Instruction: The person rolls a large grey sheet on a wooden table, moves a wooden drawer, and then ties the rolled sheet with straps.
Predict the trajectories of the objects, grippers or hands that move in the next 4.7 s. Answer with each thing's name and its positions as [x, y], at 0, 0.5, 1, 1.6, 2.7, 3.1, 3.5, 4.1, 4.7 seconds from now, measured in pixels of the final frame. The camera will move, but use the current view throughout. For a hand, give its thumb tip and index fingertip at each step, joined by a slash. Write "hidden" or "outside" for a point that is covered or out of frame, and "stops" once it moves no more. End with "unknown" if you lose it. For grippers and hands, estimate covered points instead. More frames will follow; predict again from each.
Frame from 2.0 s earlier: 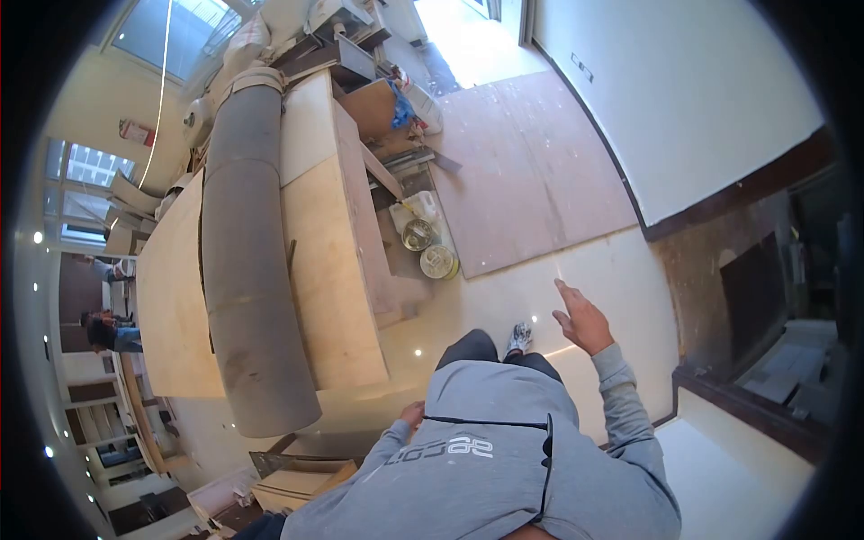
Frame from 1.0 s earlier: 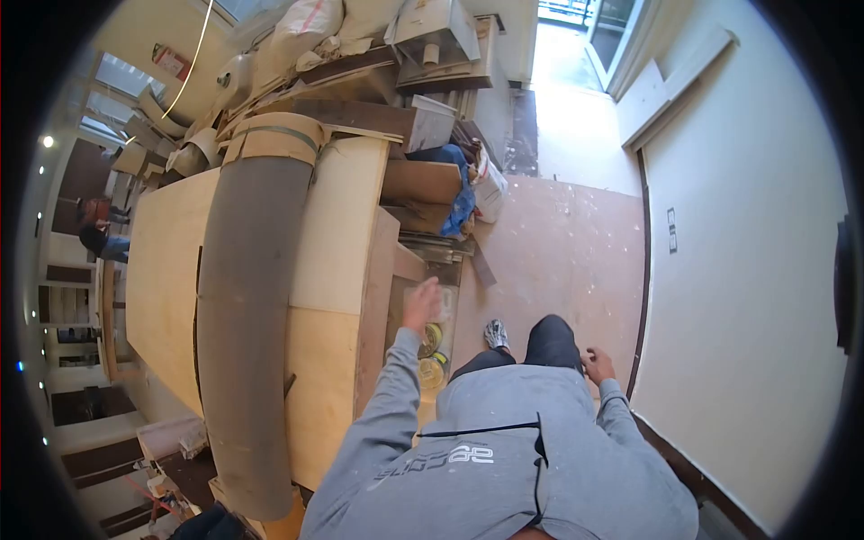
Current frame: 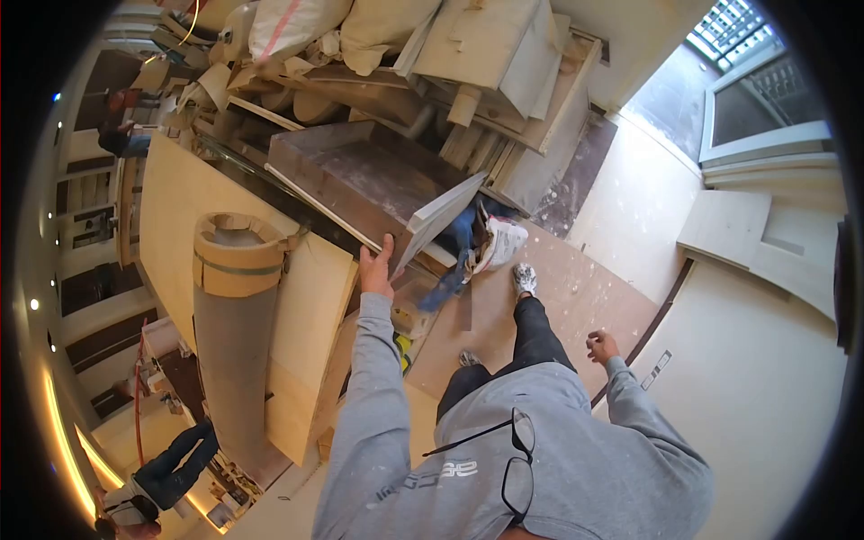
brown wooden drawer: [375, 186] [399, 117] [394, 106] [397, 112] [402, 113] [402, 112] [396, 130] stops
left hand: [389, 233]/[381, 232] [435, 135]/[417, 144] [449, 112]/[426, 124] [471, 129]/[422, 129] [474, 134]/[415, 108] [491, 147]/[418, 121] [494, 192]/[425, 165] [467, 358]/[456, 334] outside
right hand: [587, 340]/[588, 335] [602, 329]/[601, 324] [600, 325]/[598, 319] [599, 326]/[598, 320] [602, 316]/[602, 309] [602, 326]/[602, 320] [604, 311]/[605, 303] [568, 276]/[566, 266] outside

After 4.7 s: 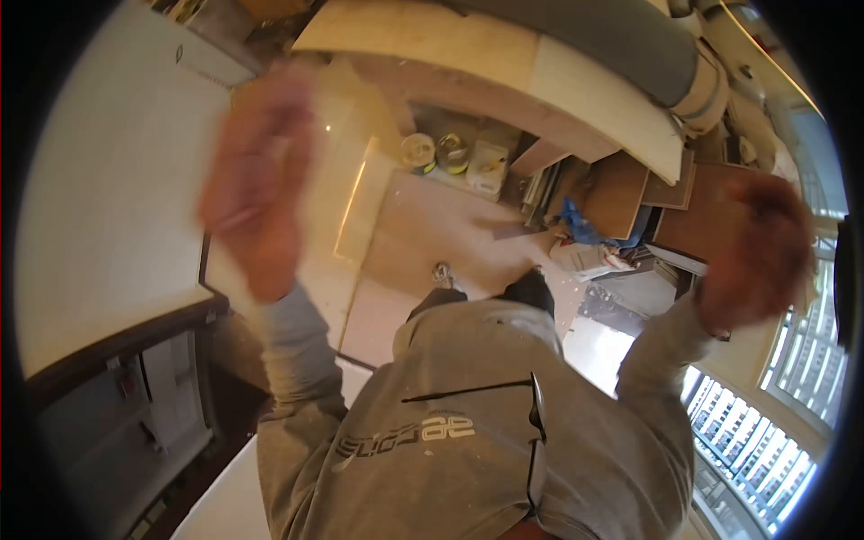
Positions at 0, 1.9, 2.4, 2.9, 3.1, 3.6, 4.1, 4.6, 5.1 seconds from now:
rolled grey sheet tied with straps: [594, 27] [594, 27] [594, 27] [594, 27] [594, 27] [594, 27] outside outside outside

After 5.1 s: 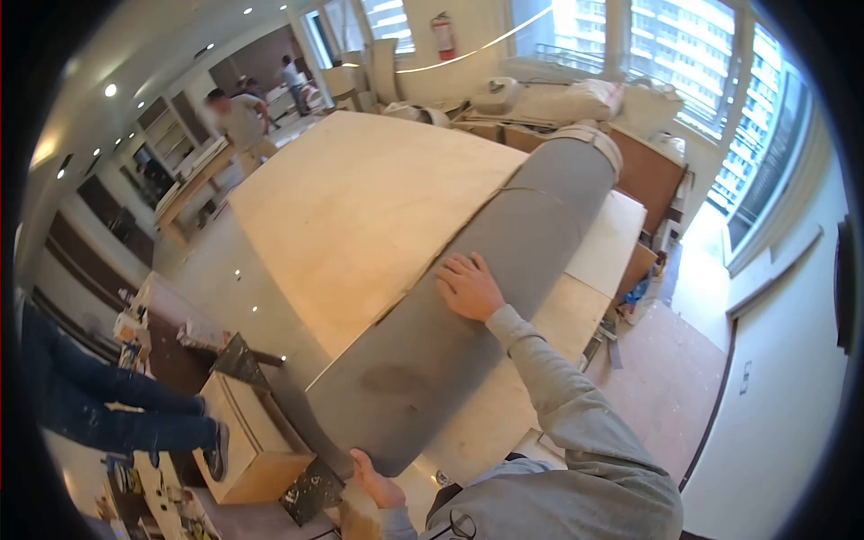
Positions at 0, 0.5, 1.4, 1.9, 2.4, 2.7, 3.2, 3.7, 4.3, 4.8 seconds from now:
rolled grey sheet tied with straps: [486, 277] [497, 302] [526, 314] [526, 316] [522, 316] [516, 309] [513, 311] [523, 311] [507, 337] [512, 328]
left hand: [352, 453]/[362, 439] [379, 478]/[388, 473] [372, 450]/[328, 441] [370, 440]/[345, 434] [373, 443]/[349, 437] [373, 443]/[347, 438] [375, 446]/[349, 442] [373, 442]/[349, 433] [371, 448]/[328, 437] [382, 469]/[333, 446]
right hand: [440, 285]/[439, 274] [467, 298]/[462, 280] [527, 342]/[520, 320] [531, 346]/[525, 324] [530, 312]/[526, 301] [481, 316]/[477, 300] [482, 323]/[478, 304] [510, 294]/[509, 274] [508, 295]/[505, 275] [493, 293]/[503, 269]

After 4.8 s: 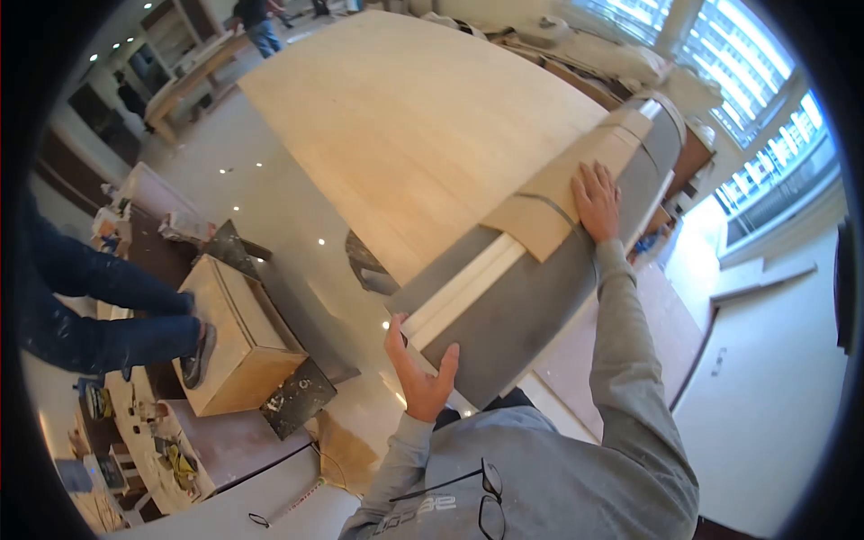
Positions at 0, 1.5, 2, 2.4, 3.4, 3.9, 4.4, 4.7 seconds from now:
rolled grey sheet tied with straps: [564, 229] [570, 233] [575, 219] [556, 197] [528, 161] [523, 150] [528, 160] [531, 158]
left hand: [453, 350]/[396, 318] [443, 349]/[423, 317] [394, 293]/[378, 268] [357, 263]/[341, 247] [390, 218]/[356, 197] [423, 231]/[392, 194] [433, 244]/[402, 200] [436, 244]/[402, 201]
right hand: [575, 182]/[584, 165] [572, 182]/[581, 164] [554, 213]/[560, 193] [505, 201]/[508, 181] [458, 220]/[459, 194] [425, 189]/[426, 164] [434, 196]/[434, 170] [434, 198]/[435, 171]

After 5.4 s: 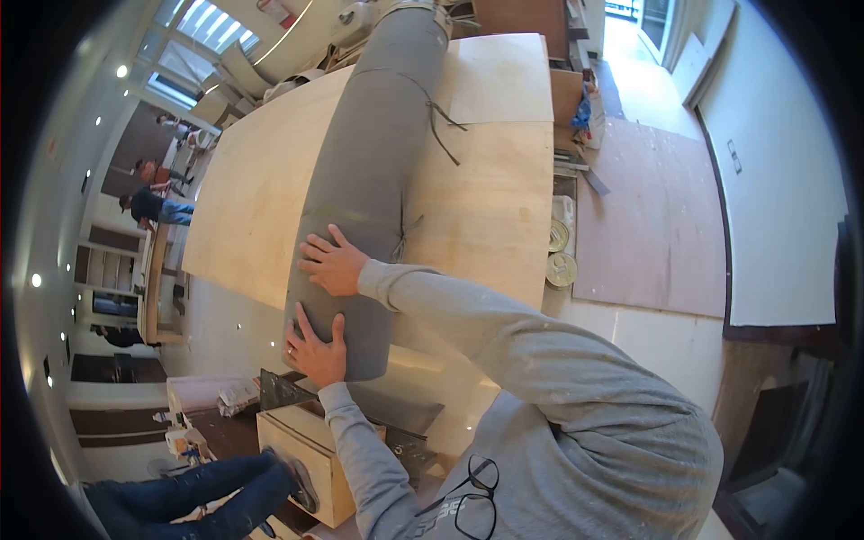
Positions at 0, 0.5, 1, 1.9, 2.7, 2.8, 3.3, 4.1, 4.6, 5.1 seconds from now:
rolled grey sheet tied with straps: [365, 175] [361, 177] [359, 179] [318, 283] [307, 319] [315, 301] [308, 319] [316, 301] [309, 288] [288, 264]
left hand: [340, 317]/[298, 305] [342, 318]/[302, 307] [346, 363]/[336, 360] [364, 362]/[363, 367] [378, 381]/[377, 381] [378, 380]/[377, 381] [378, 380]/[377, 382] [378, 380]/[376, 380] [370, 368]/[371, 371] [302, 353]/[317, 364]

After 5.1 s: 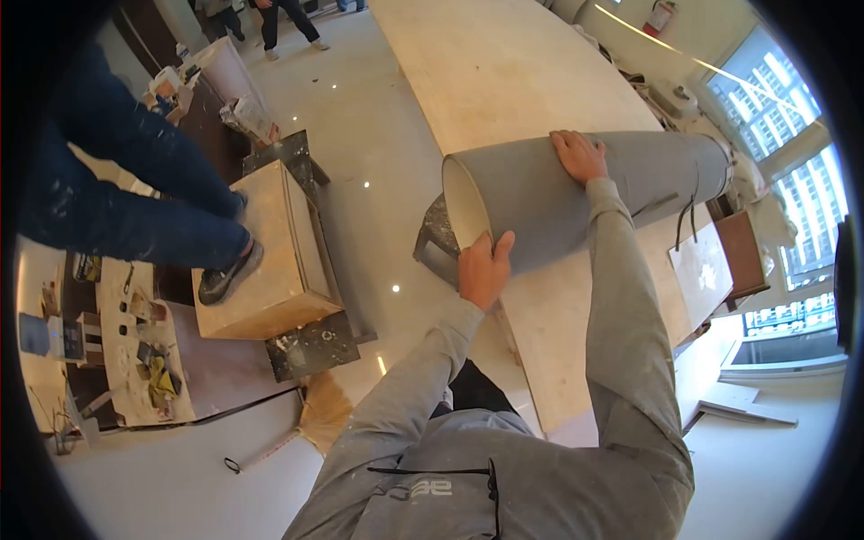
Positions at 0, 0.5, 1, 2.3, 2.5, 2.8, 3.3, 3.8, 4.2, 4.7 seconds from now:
rolled grey sheet tied with straps: [601, 189] [580, 132] [562, 114] [577, 112] [584, 120] [595, 123] [596, 121] [598, 123] [600, 118] hidden
left hand: [511, 236]/[492, 254] [445, 118]/[449, 133] [418, 91]/[427, 99] [506, 97]/[496, 81] [513, 97]/[500, 80] [511, 96]/[499, 80] [511, 97]/[499, 80] stops
right hand: [556, 138]/[554, 134] [511, 94]/[514, 98] [489, 86]/[492, 87] [594, 223]/[597, 215] [604, 301]/[612, 294] [596, 311]/[606, 310] [595, 309]/[604, 310] stops

